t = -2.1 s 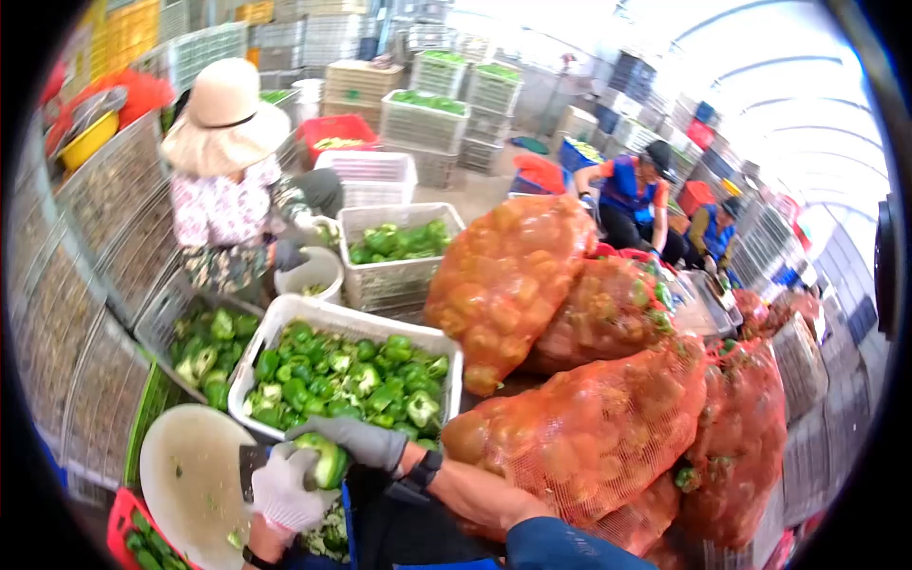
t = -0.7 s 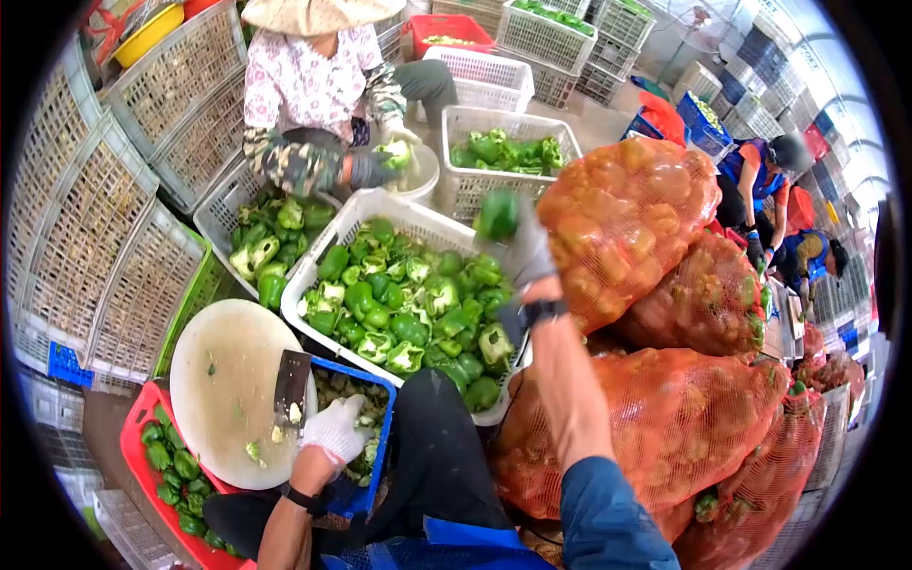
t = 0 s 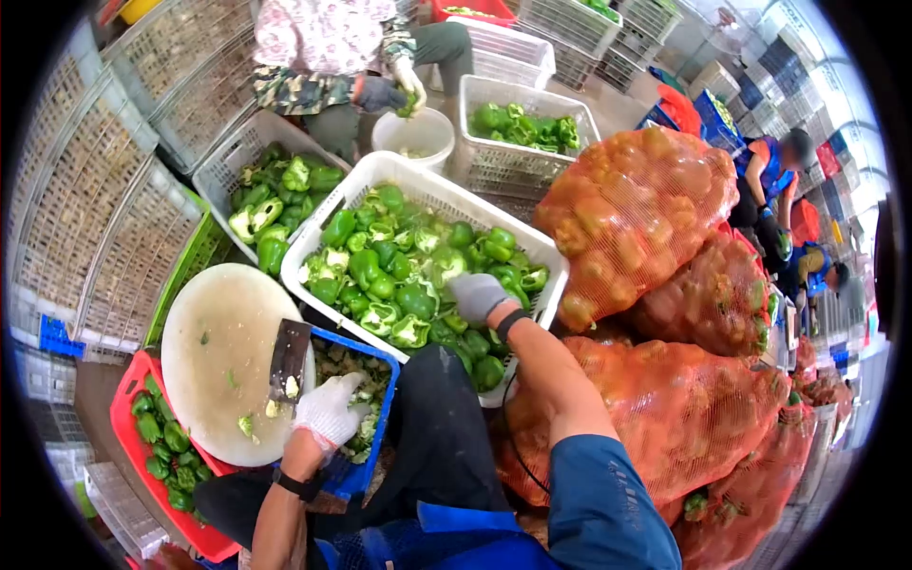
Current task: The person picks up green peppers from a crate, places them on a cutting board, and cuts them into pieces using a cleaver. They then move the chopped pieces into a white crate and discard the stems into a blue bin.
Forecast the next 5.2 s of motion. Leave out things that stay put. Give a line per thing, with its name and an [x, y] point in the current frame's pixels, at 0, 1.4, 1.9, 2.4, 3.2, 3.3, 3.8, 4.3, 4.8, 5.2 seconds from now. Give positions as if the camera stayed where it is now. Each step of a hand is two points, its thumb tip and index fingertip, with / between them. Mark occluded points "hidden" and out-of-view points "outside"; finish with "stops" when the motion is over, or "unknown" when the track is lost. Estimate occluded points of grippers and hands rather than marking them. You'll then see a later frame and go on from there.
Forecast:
green pepper piece: hidden [353, 391] [389, 327] hidden hidden hidden hidden hidden hidden hidden
green pepper piece: hidden hidden hidden hidden [410, 352] [394, 366] [333, 445] [331, 484] [324, 428] [350, 410]
left hand: [368, 408]/[356, 378] [339, 378]/[355, 346] [356, 377]/[334, 362] [355, 398]/[343, 376] [372, 354]/[366, 330] [363, 373]/[354, 335] [317, 454]/[297, 410] [326, 520]/[303, 483] [290, 439]/[270, 413] [345, 437]/[338, 401]
right hand: [462, 298]/[461, 290] [350, 416]/[333, 350] [392, 346]/[392, 318] [497, 309]/[509, 306] [390, 315]/[373, 313] [378, 324]/[354, 344] [288, 431]/[277, 411] [292, 452]/[282, 444] [316, 398]/[306, 366] [328, 395]/[319, 358]

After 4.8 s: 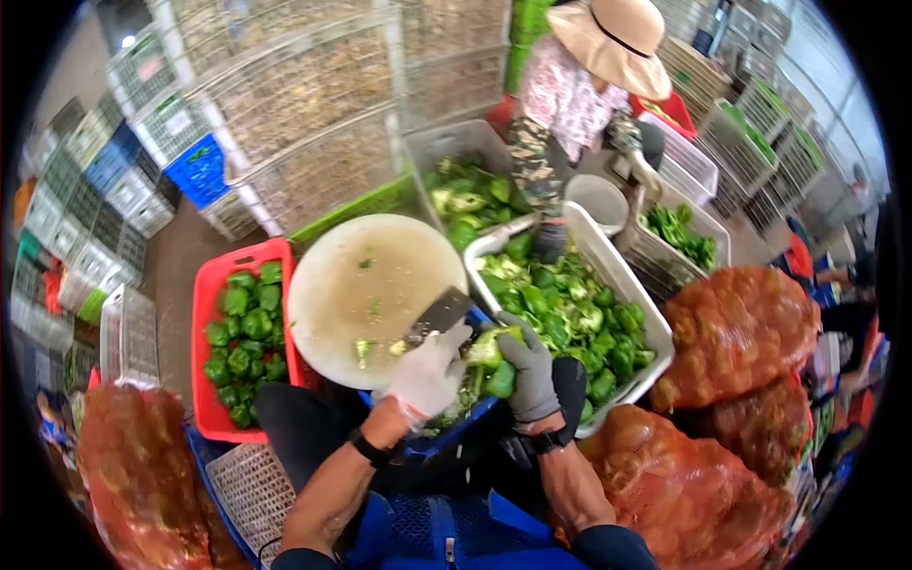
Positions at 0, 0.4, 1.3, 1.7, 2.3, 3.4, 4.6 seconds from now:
green pepper piece: [493, 365] [511, 365] [689, 196] hidden hidden hidden hidden
green pepper piece: hidden hidden hidden hidden [542, 305] [562, 326] [544, 335]
left hand: [459, 360]/[463, 332] [498, 382]/[504, 354] [484, 385]/[477, 364] [489, 383]/[487, 365] [536, 323]/[524, 296] [508, 361]/[501, 350] [525, 312]/[528, 287]
right hand: [504, 339]/[498, 317] [504, 345]/[504, 318] [653, 231]/[657, 222] [548, 351]/[547, 337] [549, 315]/[550, 301] [556, 313]/[557, 309] [537, 311]/[526, 305]

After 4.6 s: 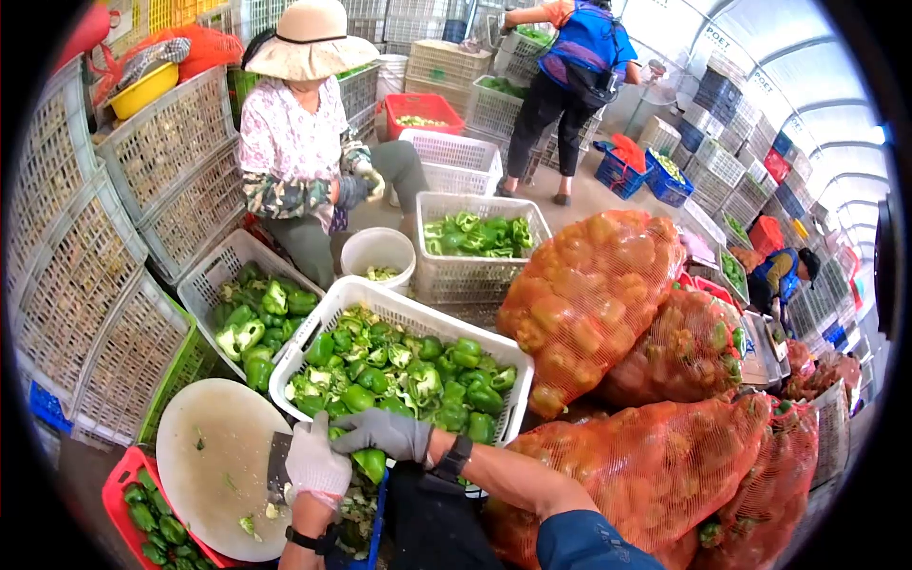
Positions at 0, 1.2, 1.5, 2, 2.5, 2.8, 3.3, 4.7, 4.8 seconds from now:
green pepper piece: [365, 457] [463, 235] hidden hidden hidden hidden hidden hidden hidden
green pepper piece: hidden hidden hidden hidden [367, 418] [356, 490] [340, 505] [340, 522] [340, 525]
left hand: [333, 446]/[321, 419] [344, 487]/[338, 482] [354, 505]/[348, 497] [361, 510]/[353, 502] [359, 472]/[337, 438] [360, 496]/[346, 482] [362, 537]/[327, 494] [341, 535]/[329, 521] [344, 542]/[331, 526]
right hand: [337, 447]/[331, 437] [460, 251]/[457, 257] [446, 416]/[455, 396] [446, 423]/[451, 418] [381, 454]/[371, 438] [335, 465]/[329, 437] [327, 488]/[315, 471] [311, 489]/[296, 496] [309, 489]/[295, 499]

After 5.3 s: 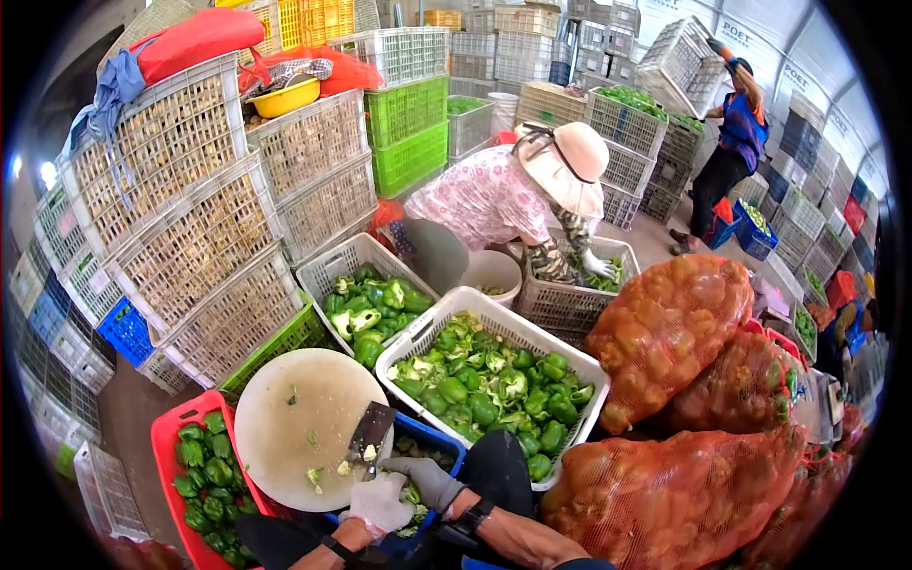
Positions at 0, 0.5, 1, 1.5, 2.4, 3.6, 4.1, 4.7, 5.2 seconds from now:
green pepper piece: [410, 493] [406, 484] [456, 377] hidden hidden hidden hidden hidden hidden
green pepper piece: hidden hidden hidden [438, 388] [440, 379] [437, 446] [520, 347] hidden hidden
left hand: [413, 502]/[401, 486] [413, 489]/[405, 472] [413, 485]/[402, 474] [419, 485]/[410, 465] [419, 407]/[409, 386] [443, 468]/[425, 432] [432, 470]/[417, 451] [432, 470]/[425, 449] [434, 429]/[423, 407]
right hand: [390, 473]/[380, 467] [395, 462]/[385, 455] [447, 388]/[443, 382] [444, 404]/[449, 377] [448, 380]/[452, 376] [421, 432]/[413, 424] [528, 317]/[517, 325] [475, 412]/[468, 394] [489, 363]/[466, 356]

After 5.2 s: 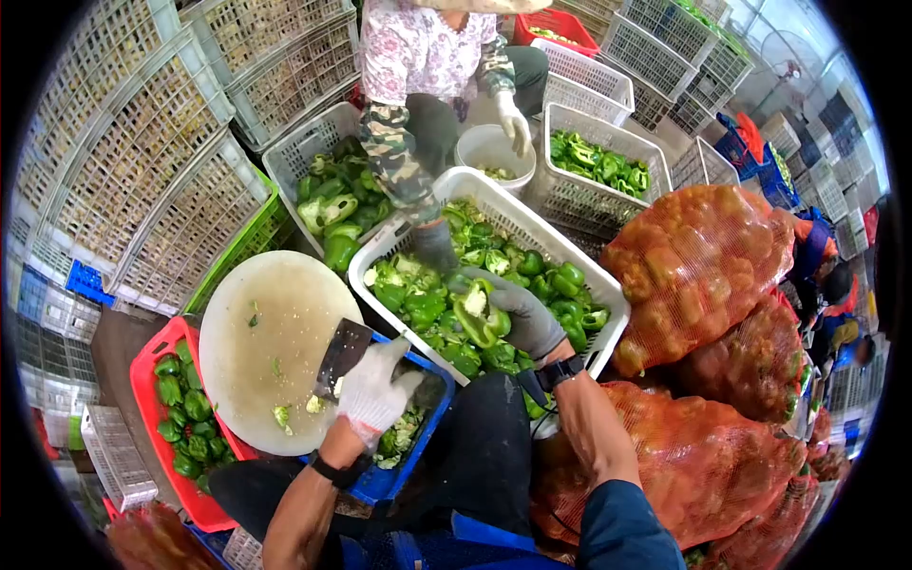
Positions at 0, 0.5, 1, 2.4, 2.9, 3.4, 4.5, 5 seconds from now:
green pepper half: [477, 313] [443, 378] [516, 327] [438, 420] [440, 432] [483, 374] hidden hidden
small green pepper piece: hidden hidden hidden [396, 362] [398, 374] [447, 336] hidden hidden
left hand: [415, 376]/[402, 344] [424, 364]/[419, 326] [403, 397]/[400, 375] [397, 375]/[387, 344] [387, 387]/[378, 362] [397, 372]/[396, 357] [396, 411]/[396, 411] [406, 383]/[402, 371]
right hand: [496, 292]/[463, 272] [423, 339]/[401, 343] [496, 291]/[495, 290] [400, 385]/[408, 374] [401, 394]/[410, 378] [457, 321]/[456, 341] [484, 343]/[507, 340] [498, 287]/[471, 304]

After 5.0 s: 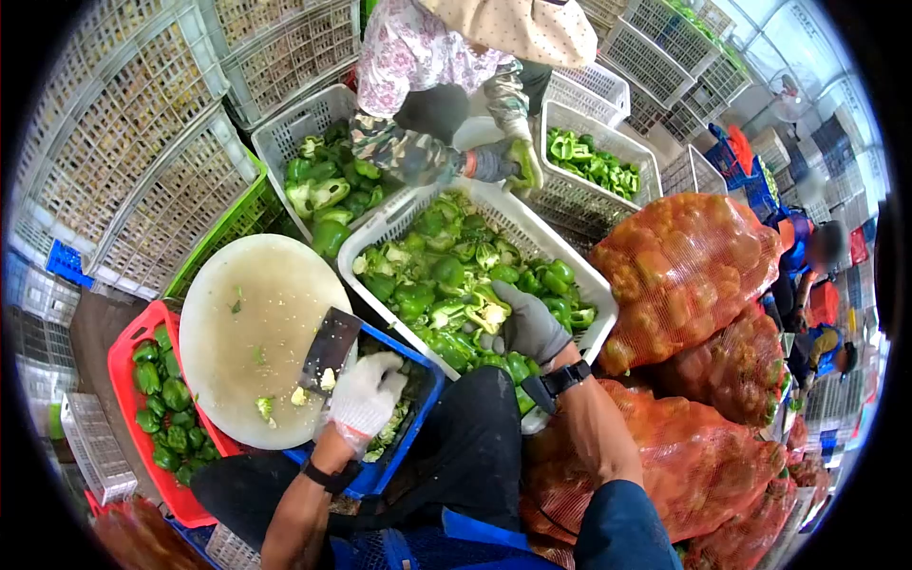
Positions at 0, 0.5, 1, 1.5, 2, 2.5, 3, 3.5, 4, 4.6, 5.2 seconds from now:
green pepper piece: [486, 309] [429, 333] [430, 339] hidden hidden hidden hidden hidden hidden hidden hidden
green pepper half: hidden hidden hidden hidden hidden [449, 351] [472, 311] [423, 409] [389, 465] [358, 434] [406, 401]
left hand: [401, 377]/[396, 364] [433, 361]/[427, 332] [424, 377]/[415, 377] [396, 419]/[387, 392] [408, 415]/[399, 394] [395, 417]/[388, 395] [388, 399]/[377, 370] [397, 412]/[388, 377] [368, 455]/[359, 426] [340, 433]/[325, 417] [351, 426]/[345, 401]
right hand: [498, 282]/[469, 298] [438, 324]/[419, 317] [419, 316]/[412, 320] [460, 364]/[447, 337] [447, 359]/[438, 333] [448, 374]/[443, 339] [496, 300]/[468, 285] [404, 426]/[400, 379] [369, 472]/[363, 452] [361, 461]/[361, 420] [416, 402]/[411, 384]

